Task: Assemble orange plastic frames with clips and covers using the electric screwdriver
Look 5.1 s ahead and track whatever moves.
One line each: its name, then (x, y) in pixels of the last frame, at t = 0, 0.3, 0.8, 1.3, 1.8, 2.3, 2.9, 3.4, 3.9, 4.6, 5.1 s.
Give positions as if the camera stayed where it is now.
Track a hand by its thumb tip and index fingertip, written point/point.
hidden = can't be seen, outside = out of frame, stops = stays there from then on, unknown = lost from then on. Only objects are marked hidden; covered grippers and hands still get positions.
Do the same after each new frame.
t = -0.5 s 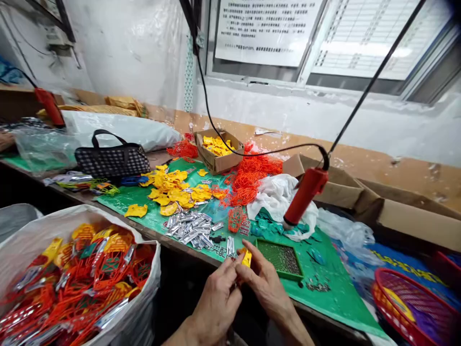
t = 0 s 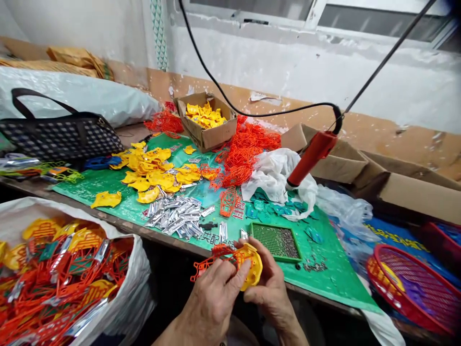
orange plastic frame with teal cover and silver clips: (220, 261) (220, 260) (234, 271) (217, 317) (224, 301) (239, 304) (244, 300) stops
yellow plastic cover with blue markings: (249, 265) (249, 264) (238, 268) (222, 268) (231, 260) (242, 265) (244, 263) stops
red electric screwdriver: (311, 159) (311, 159) (311, 159) (311, 159) (311, 159) (308, 143) (302, 164) (313, 189) (313, 188) (310, 188) (308, 188)
left hand: (236, 286)/(253, 258) (239, 288)/(254, 258) (236, 287)/(249, 263) (219, 258)/(227, 263) (235, 266)/(241, 271) (246, 272)/(251, 276) (249, 269)/(251, 273) (251, 269)/(253, 275) (252, 269)/(254, 272) (251, 269)/(254, 274) (249, 270)/(253, 276)
right hand: (242, 303)/(251, 242) (239, 299)/(246, 245) (231, 278)/(235, 239) (220, 260)/(214, 246) (297, 225)/(316, 205) (291, 160)/(303, 142) (272, 181)/(277, 164) (280, 200)/(283, 198) (281, 198)/(284, 198) (279, 199)/(282, 199) (277, 198)/(286, 185)

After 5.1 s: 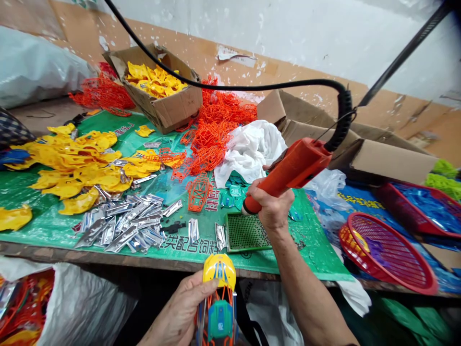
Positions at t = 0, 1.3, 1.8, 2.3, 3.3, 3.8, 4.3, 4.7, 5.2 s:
orange plastic frame with teal cover and silver clips: (220, 318) (220, 318) (221, 320) (221, 321) (219, 325) (218, 323) (218, 323) (220, 325) (219, 331)
red electric screwdriver: (287, 174) (292, 174) (291, 173) (307, 171) (291, 172) (292, 172) (292, 172) (328, 181) (305, 210)
right hand: (251, 187)/(260, 169) (253, 187)/(257, 188) (251, 187)/(257, 187) (256, 188)/(261, 188) (253, 188)/(256, 189) (253, 188)/(256, 190) (253, 187)/(256, 188) (265, 198)/(273, 188) (240, 241)/(256, 197)

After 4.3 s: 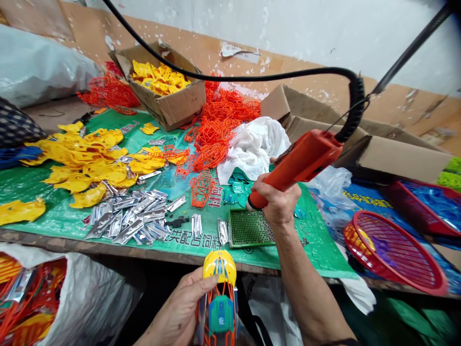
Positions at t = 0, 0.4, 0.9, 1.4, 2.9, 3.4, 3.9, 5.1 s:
orange plastic frame with teal cover and silver clips: (220, 313) (222, 315) (221, 320) (222, 323) (221, 318) (221, 308) (222, 309) (225, 316)
red electric screwdriver: (295, 166) (333, 171) (314, 197) (313, 200) (339, 191) (310, 169) (302, 169) (338, 229)
right hand: (256, 182)/(258, 183) (267, 193)/(276, 183) (242, 233)/(258, 190) (237, 237)/(249, 205) (253, 218)/(261, 215) (269, 181)/(274, 181) (265, 182)/(268, 183) (255, 255)/(275, 211)

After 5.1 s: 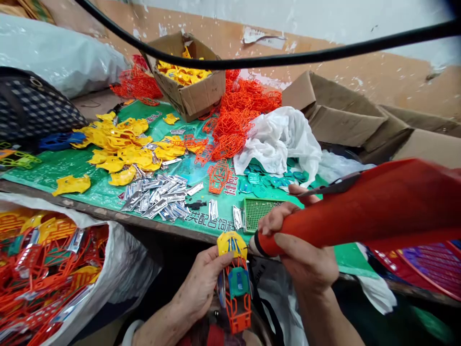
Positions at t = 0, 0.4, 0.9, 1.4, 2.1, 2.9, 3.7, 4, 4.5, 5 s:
orange plastic frame with teal cover and silver clips: (238, 288) (238, 288) (239, 287) (236, 289) (234, 281) (231, 278) stops
red electric screwdriver: (364, 211) (359, 213) (352, 217) (400, 188) (340, 162) (332, 163) (344, 195) (322, 196) (319, 202) (311, 199)
left hand: (239, 253)/(242, 254) (238, 252)/(242, 254) (240, 252)/(242, 255) (236, 252)/(240, 254) (231, 253)/(232, 255) (227, 251)/(223, 251) (226, 249)/(223, 255) stops
right hand: (273, 232)/(295, 195) (271, 235)/(292, 196) (261, 234)/(270, 225) (292, 204)/(306, 195) (291, 174)/(295, 176) (285, 174)/(293, 173) (260, 223)/(278, 187) (241, 226)/(249, 220) (236, 230)/(240, 227) (232, 231)/(238, 229)

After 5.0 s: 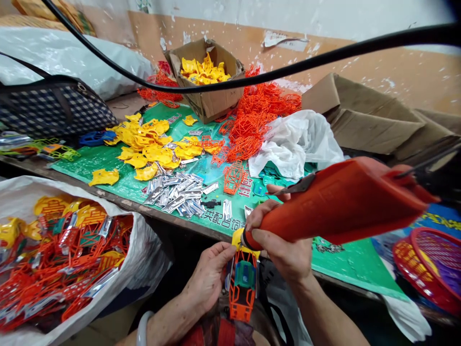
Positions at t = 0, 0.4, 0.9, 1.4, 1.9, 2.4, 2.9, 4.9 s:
orange plastic frame with teal cover and silver clips: (243, 280) (243, 280) (241, 281) (82, 245) (79, 242) hidden hidden hidden
yellow plastic cover with blue markings: (241, 240) (239, 240) (243, 245) (86, 219) (76, 218) hidden hidden hidden
red electric screwdriver: (337, 205) (329, 214) (299, 238) hidden (145, 132) (427, 180) (404, 175) (353, 156)
orange plastic frame: hidden hidden hidden hidden hidden (205, 140) (210, 144) (200, 227)
left hand: (240, 249)/(239, 254) (240, 250)/(238, 254) (244, 256)/(243, 251) (84, 242)/(103, 225) (104, 223)/(110, 216) (186, 182)/(187, 173) (211, 154)/(214, 151) (215, 220)/(237, 220)
right hand: (251, 231)/(256, 229) (244, 234)/(253, 228) (260, 212)/(260, 201) (42, 203)/(80, 190) (139, 174)/(151, 175) (319, 188)/(326, 188) (315, 189)/(320, 187) unknown

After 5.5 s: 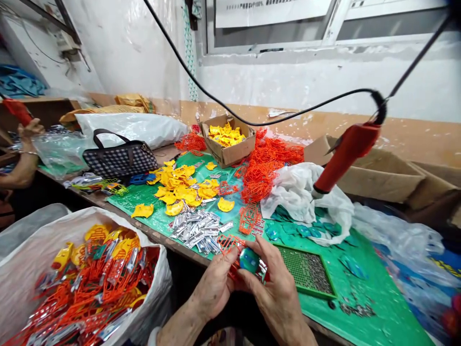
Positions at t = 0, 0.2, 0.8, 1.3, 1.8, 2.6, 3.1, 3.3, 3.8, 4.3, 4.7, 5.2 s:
red electric screwdriver: (346, 157) (346, 157) (346, 157) (346, 157) (346, 157) (338, 179) (346, 208) (354, 210) (352, 214) (351, 214) (349, 214) (388, 216)
orange plastic frame: (241, 258) (242, 258) (237, 254) (240, 260) (250, 258) (264, 281) (272, 285) (274, 285) (276, 285) (275, 285) (274, 284) (272, 282)
teal plastic cover: (249, 260) (248, 260) (244, 260) (245, 262) (251, 264) (262, 284) (268, 290) (271, 291) (271, 291) (271, 290) stops
left hand: (242, 247)/(252, 250) (243, 250)/(248, 260) (242, 256)/(246, 251) (235, 249)/(245, 251) (253, 267)/(256, 262) (268, 287)/(269, 293) (276, 291)/(277, 292) (277, 292)/(280, 293) (279, 292)/(280, 295) (278, 290)/(280, 289) stops
right hand: (246, 267)/(256, 237) (245, 268)/(255, 237) (242, 269)/(244, 245) (241, 272)/(243, 250) (261, 281)/(267, 251) (307, 192)/(315, 181) (309, 216)/(314, 212) (314, 218)/(320, 211) (315, 220)/(321, 220) (312, 220)/(319, 221) (311, 220)/(317, 221) (329, 227)/(337, 211)

